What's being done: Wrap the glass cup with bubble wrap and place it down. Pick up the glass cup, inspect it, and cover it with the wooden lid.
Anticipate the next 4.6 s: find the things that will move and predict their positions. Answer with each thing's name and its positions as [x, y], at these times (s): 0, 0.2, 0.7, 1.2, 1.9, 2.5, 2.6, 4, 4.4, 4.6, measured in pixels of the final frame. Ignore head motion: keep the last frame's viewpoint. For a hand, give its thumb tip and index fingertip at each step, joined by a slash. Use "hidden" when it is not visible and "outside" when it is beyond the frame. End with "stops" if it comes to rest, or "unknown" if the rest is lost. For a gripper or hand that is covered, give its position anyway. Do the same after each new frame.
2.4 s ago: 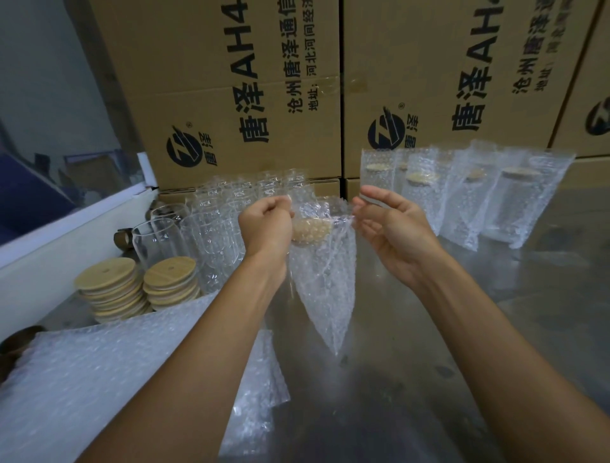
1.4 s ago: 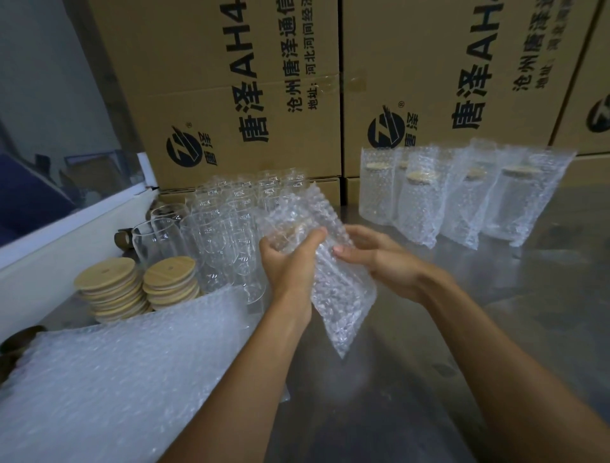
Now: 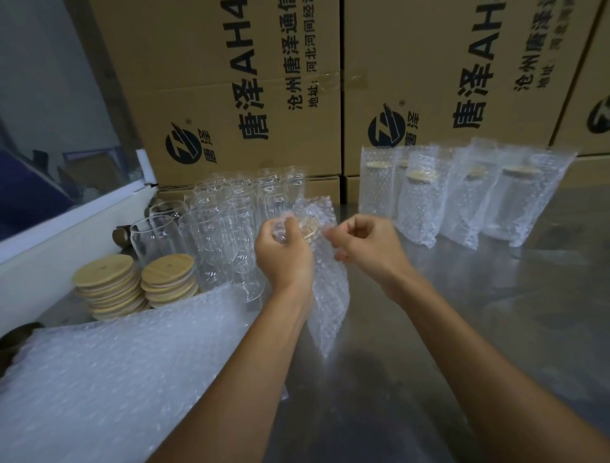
lidded glass cup in bubble wrap: [319, 269] [320, 267] [339, 265] [342, 270] [338, 268] [333, 267] [331, 265] [378, 213] [383, 201] [385, 200]
left hand: [287, 210]/[292, 219] [295, 197]/[291, 213] [319, 226]/[303, 228] [316, 225]/[319, 239] [294, 218]/[301, 234] [321, 213]/[293, 224] [357, 236]/[298, 229] [364, 303]/[348, 295] stops
right hand: [322, 227]/[333, 238] [311, 243]/[317, 221] [321, 245]/[327, 224] [335, 226]/[332, 228] [356, 204]/[356, 203] [333, 297]/[324, 247] [335, 296]/[323, 252] [358, 244]/[389, 231] [366, 228]/[398, 220] [368, 225]/[399, 217]

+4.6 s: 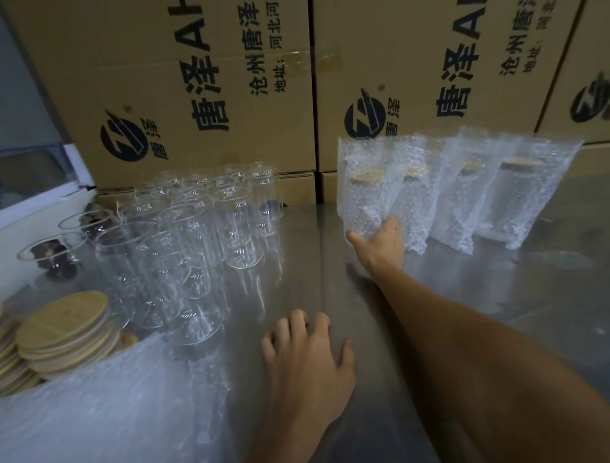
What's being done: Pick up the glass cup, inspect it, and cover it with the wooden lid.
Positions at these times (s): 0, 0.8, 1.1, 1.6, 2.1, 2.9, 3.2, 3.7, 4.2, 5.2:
clear glass cup: [238, 227] [238, 227] [238, 227] [233, 229] [266, 250] [281, 298] [284, 300] [277, 290] [294, 296] [295, 289]
left hand: [350, 339]/[328, 325] [308, 316]/[306, 324] [284, 316]/[292, 317] [285, 313]/[293, 316] [296, 309]/[260, 294] [314, 320]/[263, 284] [313, 329]/[271, 286] [313, 314]/[261, 286] [322, 319]/[268, 285] [343, 317]/[279, 284]
right hand: [349, 230]/[384, 220] [344, 260]/[346, 259] [269, 242]/[271, 231] [236, 219]/[235, 207] [268, 242]/[272, 241] [250, 323]/[268, 255] [281, 247]/[292, 266] [265, 273]/[270, 241] [268, 265]/[300, 257] [289, 243]/[287, 223]

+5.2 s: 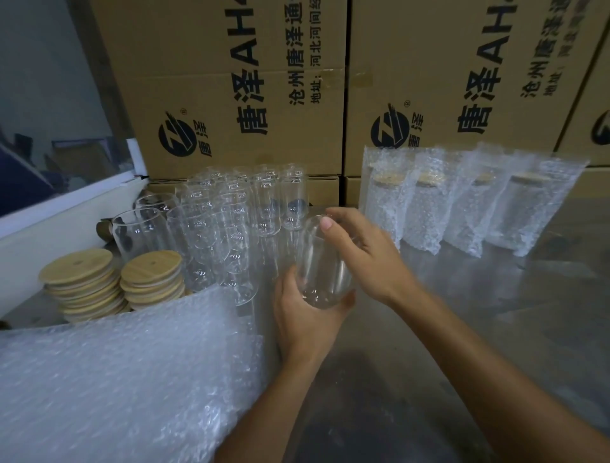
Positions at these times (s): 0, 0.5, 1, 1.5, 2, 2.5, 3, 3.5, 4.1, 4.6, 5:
clear glass cup: [325, 262] [315, 272] [322, 265] [306, 260] [305, 256] [310, 269] [304, 263] [310, 255] [304, 256] [306, 261] [302, 262]
left hand: [361, 290]/[309, 262] [303, 255]/[316, 254] [289, 257]/[301, 259] [262, 271]/[313, 283] [261, 267]/[311, 282] [262, 267]/[305, 266] [296, 259]/[297, 260] [289, 267]/[296, 266] [283, 272]/[288, 264] [288, 263]/[308, 265] [267, 275]/[289, 274]
right hand: [327, 219]/[322, 210] [304, 264]/[314, 212] [319, 244]/[311, 230] [307, 221]/[300, 229] [301, 238]/[300, 211] [295, 245]/[300, 233] [304, 308]/[296, 249] [297, 273]/[327, 223] [309, 267]/[325, 233] [288, 255]/[325, 206] [297, 224]/[298, 234]

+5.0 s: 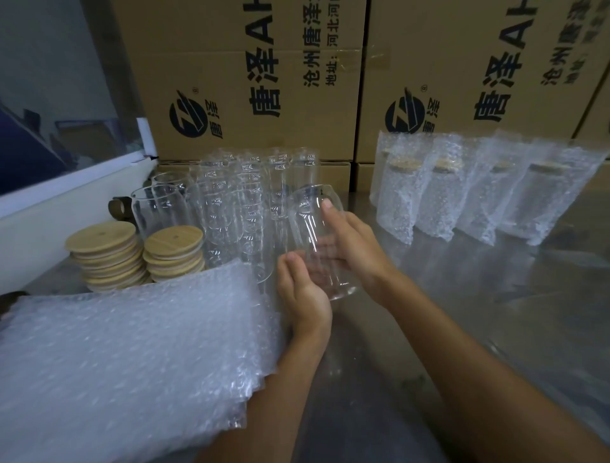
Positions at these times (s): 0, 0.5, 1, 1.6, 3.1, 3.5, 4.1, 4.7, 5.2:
clear glass cup: [322, 242] [327, 233] [347, 234] [348, 235] [327, 239] [329, 242] stops
round wooden lid: [173, 241] [173, 241] [173, 241] [173, 241] [173, 241] [173, 241] [173, 241] [177, 241] [294, 191]
left hand: [285, 253]/[308, 253] [314, 241]/[329, 251] [323, 236]/[333, 258] [306, 248]/[346, 273] [349, 262]/[298, 243] [345, 269]/[298, 242] [340, 176]/[338, 182] [193, 253]/[203, 232] [323, 209]/[292, 160]
right hand: [321, 201]/[317, 214] [329, 197]/[338, 188] [362, 188]/[356, 192] [365, 190]/[345, 208] [336, 232]/[338, 213] [334, 230]/[344, 199] [365, 196]/[363, 191] [361, 198]/[360, 193] [349, 182]/[348, 177]

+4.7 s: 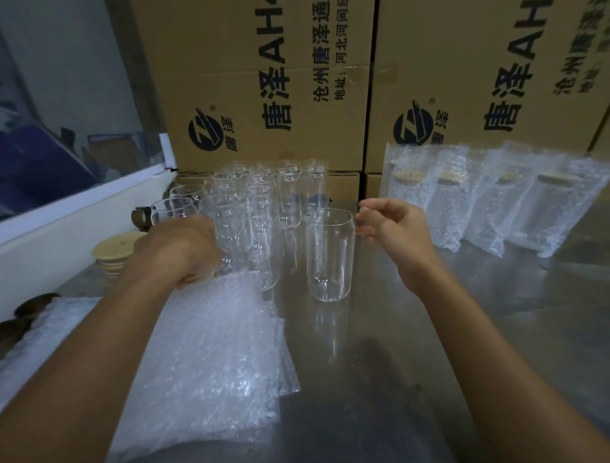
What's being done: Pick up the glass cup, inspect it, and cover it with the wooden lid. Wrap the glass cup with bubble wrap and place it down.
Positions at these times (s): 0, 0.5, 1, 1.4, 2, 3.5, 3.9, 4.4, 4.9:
clear glass cup: [330, 255] [330, 255] [330, 255] [330, 250] [337, 249] [344, 251] [344, 262] [358, 251] [366, 259]
round wooden lid: [189, 250] [295, 205] [372, 194] [388, 202] [359, 210] [349, 206] [337, 207] [359, 210] [371, 215]
left hand: [203, 261]/[213, 241] [323, 221]/[294, 176] [378, 224]/[315, 171] [362, 263]/[296, 239] [357, 274]/[311, 238] [381, 271]/[325, 238] [355, 265]/[343, 246] [374, 269]/[332, 229] [292, 240]/[285, 258]
right hand: [361, 211]/[359, 206] [348, 196]/[347, 191] [369, 198]/[372, 169] [386, 177]/[374, 192] [340, 206]/[338, 190] [327, 203]/[330, 190] [332, 212]/[330, 213] [334, 246]/[361, 218] [344, 252]/[369, 216]

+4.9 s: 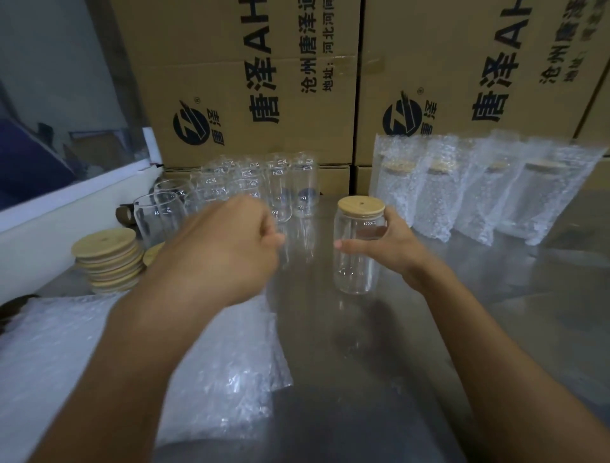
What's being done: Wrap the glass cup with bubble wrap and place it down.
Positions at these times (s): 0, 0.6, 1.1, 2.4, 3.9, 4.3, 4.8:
clear glass cup: [357, 249] [357, 249] [357, 249] [363, 242] [353, 234] [337, 248] [337, 257]
round wooden lid: [361, 205] [361, 205] [360, 206] [370, 199] [375, 192] [339, 204] [335, 211]
bubble wrap pouch: [143, 353] [159, 353] [172, 325] [284, 304] [330, 292] [329, 290] [330, 282]
left hand: [280, 231]/[273, 249] [234, 307]/[207, 315] [228, 251]/[229, 256] [321, 276]/[307, 262] [303, 250]/[311, 251] [299, 254]/[309, 252] [298, 229]/[307, 226]
right hand: [335, 243]/[360, 207] [335, 241]/[362, 207] [334, 254]/[360, 211] [343, 261]/[366, 236] [338, 258]/[344, 231] [353, 272]/[344, 244] [357, 229]/[355, 217]

